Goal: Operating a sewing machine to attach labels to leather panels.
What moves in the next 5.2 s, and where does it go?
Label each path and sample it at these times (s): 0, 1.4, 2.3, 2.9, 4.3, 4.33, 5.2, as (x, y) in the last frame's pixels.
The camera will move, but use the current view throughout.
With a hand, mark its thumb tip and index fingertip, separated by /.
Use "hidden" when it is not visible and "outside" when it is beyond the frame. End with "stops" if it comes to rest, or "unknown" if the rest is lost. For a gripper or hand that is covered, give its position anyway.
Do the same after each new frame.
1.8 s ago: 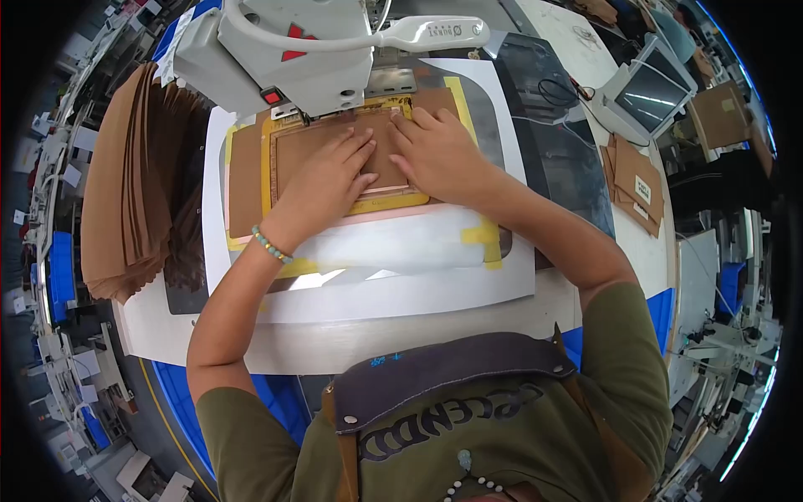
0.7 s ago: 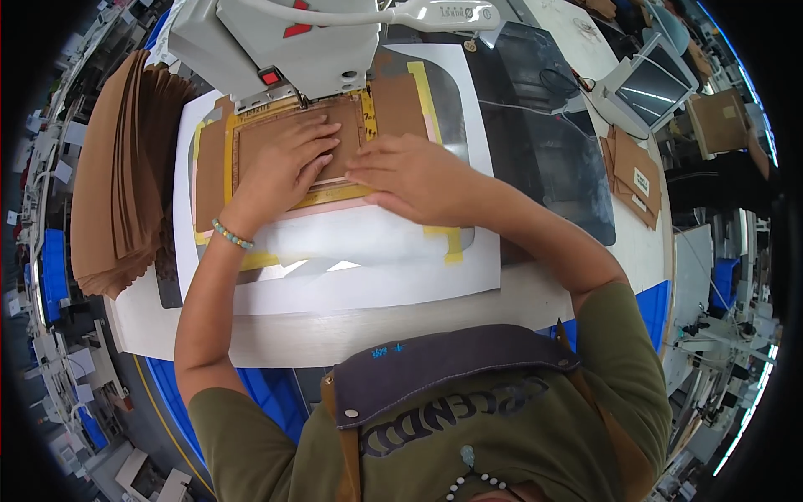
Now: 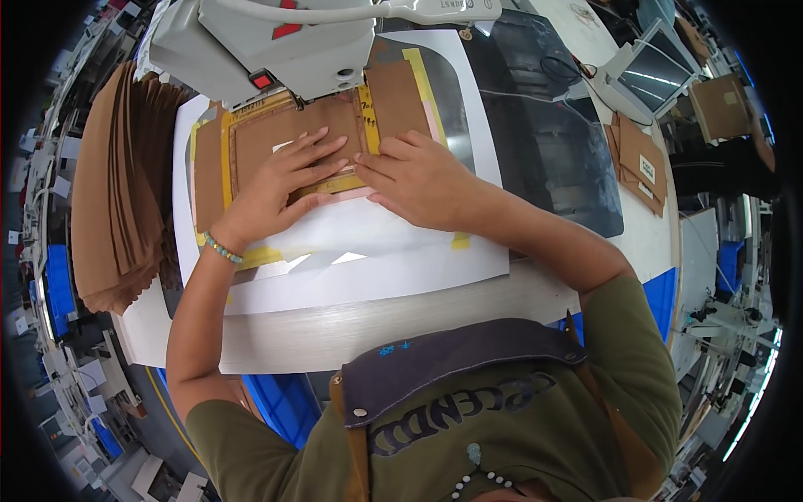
brown leather panel with labelled pocket: (314, 141) (317, 94) (345, 88) (402, 81) (191, 386) (198, 389) hidden
translucent white strip: hidden hidden (435, 163) (451, 162) (441, 152) (441, 153) (390, 66)
left hand: (329, 202)/(350, 162) (254, 120)/(252, 105) (243, 110)/(232, 112) (309, 94)/(303, 86) (183, 431)/(174, 431) (192, 432)/(182, 432) (245, 212)/(243, 187)
right hand: (375, 203)/(360, 169) (386, 156)/(378, 129) (452, 149)/(444, 131) (444, 141)/(448, 130) (444, 126)/(438, 120) (446, 125)/(439, 119) (389, 53)/(382, 54)

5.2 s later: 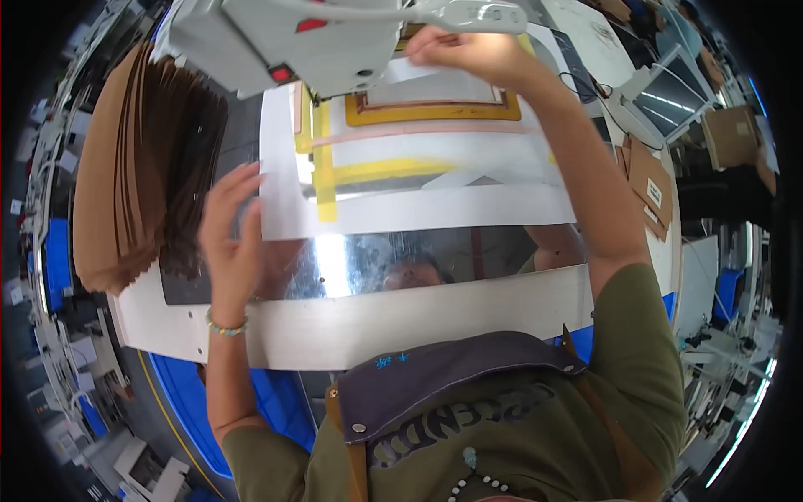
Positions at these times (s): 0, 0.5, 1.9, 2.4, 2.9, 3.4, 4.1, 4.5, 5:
large brown leather panel: hidden hidden hidden hidden hidden (98, 179) (72, 94) (234, 157) (240, 147)
translucent white strip: (414, 69) (393, 94) (428, 95) (428, 97) hidden hidden hidden hidden hidden
left hand: (259, 202)/(258, 177) (383, 176)/(357, 125) (374, 168)/(348, 127) (374, 168)/(350, 124) (383, 167)/(353, 125) (118, 129)/(107, 121) (110, 102)/(110, 100) (251, 219)/(256, 196) (201, 236)/(182, 209)
right hand: (415, 57)/(407, 56) (401, 102)/(401, 100) (486, 103)/(485, 94) (484, 55)/(485, 67) (375, 98)/(355, 95) (501, 89)/(483, 62) (498, 95)/(483, 77) (380, 159)/(351, 143) (328, 149)/(321, 145)

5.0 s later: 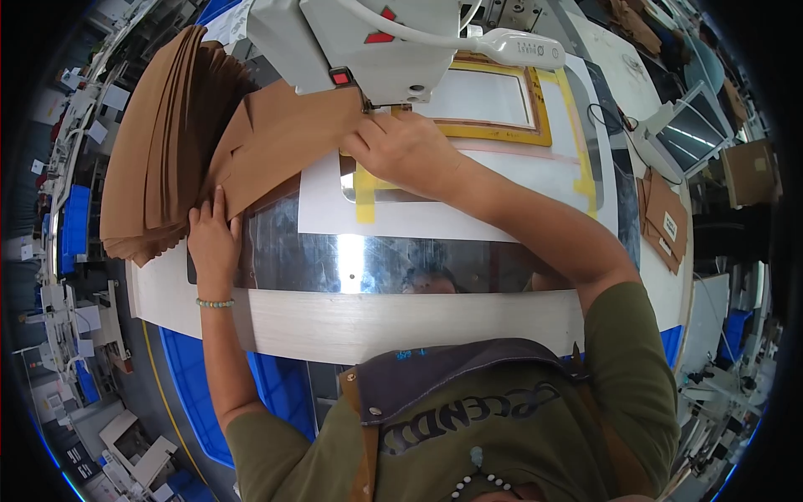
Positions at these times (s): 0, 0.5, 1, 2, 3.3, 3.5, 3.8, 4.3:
large brown leather panel: (286, 138) (291, 148) (431, 108) (481, 105) stops
left hand: (233, 218)/(218, 189) (210, 239)/(210, 229) (283, 162)/(298, 142) (348, 166)/(362, 132) (349, 166)/(363, 135) (348, 165)/(360, 135) (348, 164)/(359, 134) (341, 165)/(353, 137)
right hand: (372, 153)/(367, 147) (383, 167)/(381, 163) (529, 161)/(521, 152) (579, 173)/(579, 149) (571, 175)/(568, 144) (572, 178)/(572, 146) (570, 179)/(571, 152) (571, 181)/(576, 159)

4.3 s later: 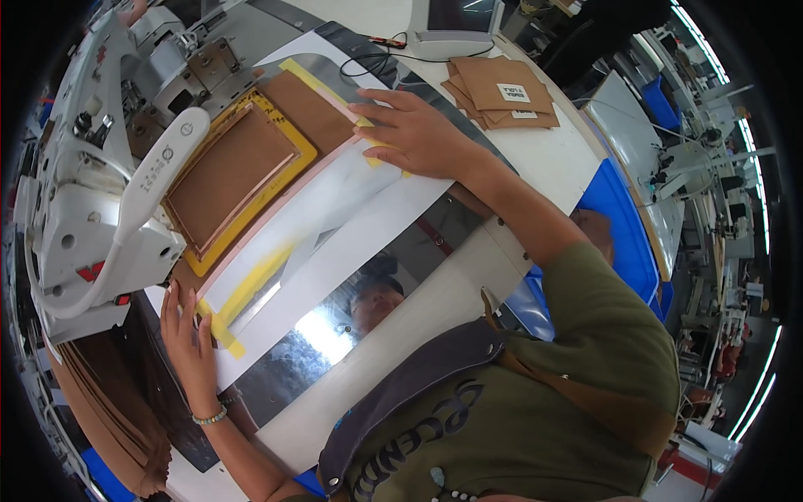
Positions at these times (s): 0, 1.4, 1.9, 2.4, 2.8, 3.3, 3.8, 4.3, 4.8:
large brown leather panel: (245, 173) (248, 170) (248, 170) (248, 170) (248, 170) (248, 170) (248, 170) (248, 170) (252, 191)
small brown pocket piece with white label: (502, 85) (496, 81) (329, 74) (223, 188) (234, 174) (237, 169) (235, 169) (233, 166) (239, 198)
left hand: (202, 318)/(190, 291) (193, 315)/(183, 287) (184, 317)/(176, 290) (186, 252)/(184, 236) (174, 251)/(178, 234) (184, 233)/(186, 209) (181, 237)/(179, 205) (177, 254)/(176, 222) (165, 260)/(163, 243)
right hand: (371, 155)/(360, 131) (504, 62)/(500, 56) (349, 68)/(332, 61) (221, 187)/(215, 191) (234, 220)/(207, 232) (235, 227)/(209, 245) (233, 223)/(210, 240) (232, 222)/(208, 237) (224, 215)/(205, 218)

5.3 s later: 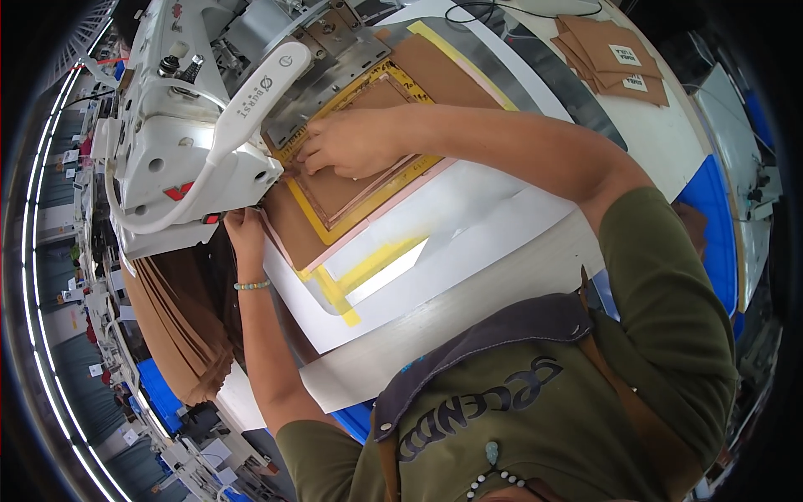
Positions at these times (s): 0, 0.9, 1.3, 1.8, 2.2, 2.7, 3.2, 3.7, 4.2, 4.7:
large brown leather panel: (358, 163) (371, 156) (364, 159) (343, 174) (328, 197) (306, 216) (289, 236) (284, 239) (282, 232) (271, 219)
small brown pocket piece with white label: (351, 157) (370, 158) (367, 160) (349, 171) (333, 191) (308, 209) (290, 230) (284, 232) (282, 229) (273, 217)
left hand: (251, 203)/(257, 202) (345, 206)/(345, 171) (347, 209)/(347, 173) (358, 204)/(353, 169) (348, 205)/(343, 173) (334, 209)/(327, 182) (316, 216)/(313, 189) (310, 239)/(309, 209) (330, 245)/(321, 208) (325, 240)/(313, 197)
right hand: (340, 168)/(316, 171) (426, 121)/(393, 109) (422, 121)/(396, 106) (411, 130)/(383, 115) (388, 145)/(358, 134) (361, 170)/(340, 157) (352, 198)/(330, 175) (362, 251)/(336, 238) (370, 248)/(342, 230) (360, 234)/(336, 218)

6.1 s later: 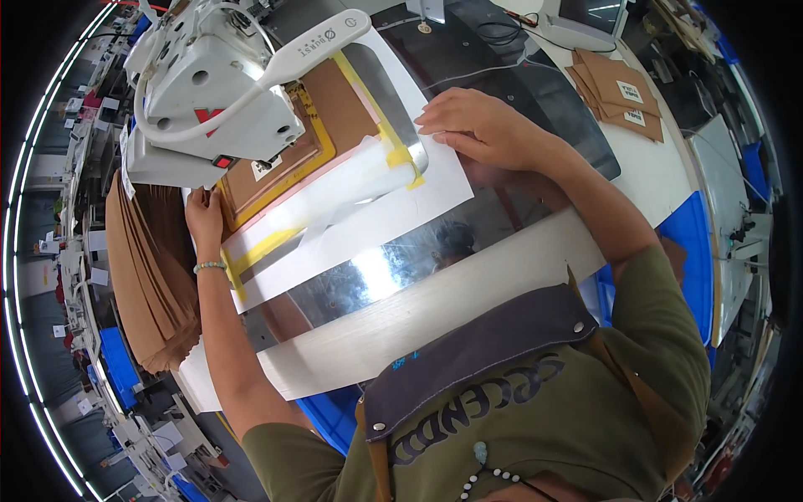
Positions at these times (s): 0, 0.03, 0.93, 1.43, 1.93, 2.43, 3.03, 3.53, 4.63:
large brown leather panel: (286, 148) (286, 150) (337, 113) (364, 97) (361, 91) (237, 255) (320, 440) (303, 434) hidden
small brown pocket piece with white label: (270, 163) (269, 165) (336, 108) (360, 94) (360, 86) (228, 240) (328, 439) (312, 438) hidden
translucent white strip: hidden hidden (387, 181) (391, 155) (413, 140) (443, 107) (428, 111) (431, 63) (326, 132)
left hand: (216, 186)/(204, 189) (214, 188)/(202, 190) (261, 157)/(243, 163) (280, 141)/(271, 132) (292, 120)/(274, 109) (209, 275)/(200, 273) (320, 467)/(314, 467) (226, 438)/(218, 433) (339, 201)/(308, 170)
right hand: (444, 139)/(426, 131) (442, 140)/(424, 132) (409, 172)/(409, 161) (404, 157)/(400, 152) (400, 130)/(393, 127) (424, 90)/(416, 86) (416, 99)/(410, 94) (404, 43)/(411, 40) (337, 135)/(349, 130)

